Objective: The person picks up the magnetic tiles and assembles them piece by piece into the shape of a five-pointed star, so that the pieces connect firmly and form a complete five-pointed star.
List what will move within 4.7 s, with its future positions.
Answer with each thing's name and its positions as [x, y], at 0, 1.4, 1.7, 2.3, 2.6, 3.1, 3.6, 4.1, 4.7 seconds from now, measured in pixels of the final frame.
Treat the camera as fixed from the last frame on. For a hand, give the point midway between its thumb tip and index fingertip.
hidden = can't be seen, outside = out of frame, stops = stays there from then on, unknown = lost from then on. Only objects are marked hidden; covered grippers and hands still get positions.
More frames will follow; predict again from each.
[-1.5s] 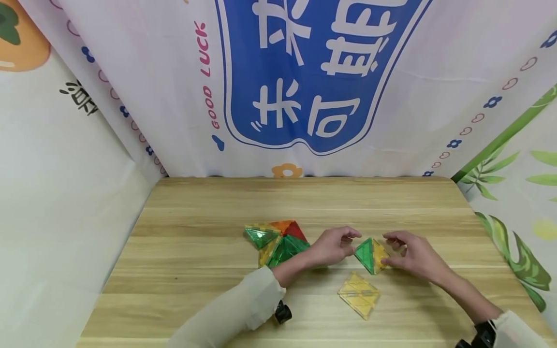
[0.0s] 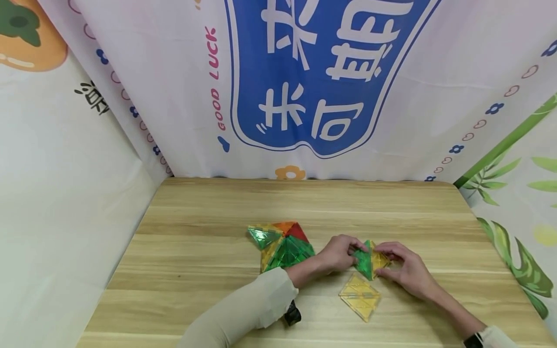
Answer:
green and yellow magnetic tile pair: [371, 259] [298, 217] [288, 214] [283, 216] stops
left hand: [353, 258] [283, 214] [273, 212] [268, 213] [269, 217] [283, 208] [322, 237] [345, 267] [349, 280]
right hand: [365, 260] [298, 213] [288, 210] [283, 212] [282, 214] [303, 221] [336, 242] [360, 268] [360, 288]

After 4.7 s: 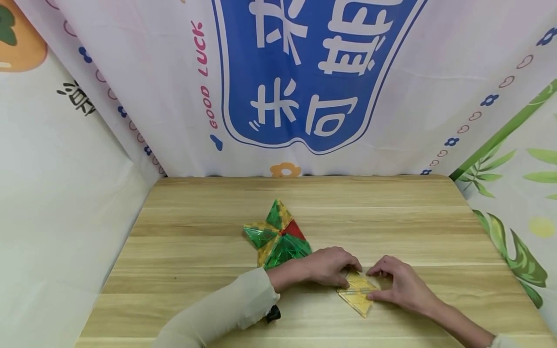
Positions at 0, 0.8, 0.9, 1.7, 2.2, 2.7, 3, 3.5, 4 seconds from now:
yellow magnetic tile pair: [358, 292] [354, 265] [354, 265] [353, 264] [347, 258] [329, 239] [316, 229] [305, 224] [300, 226]
left hand: [346, 278] [337, 257] [337, 257] [337, 254] [333, 248] [316, 227] [304, 217] [295, 212] [293, 215]
right hand: [357, 285] [355, 254] [354, 259] [349, 265] [347, 260] [330, 239] [317, 230] [307, 226] [303, 227]

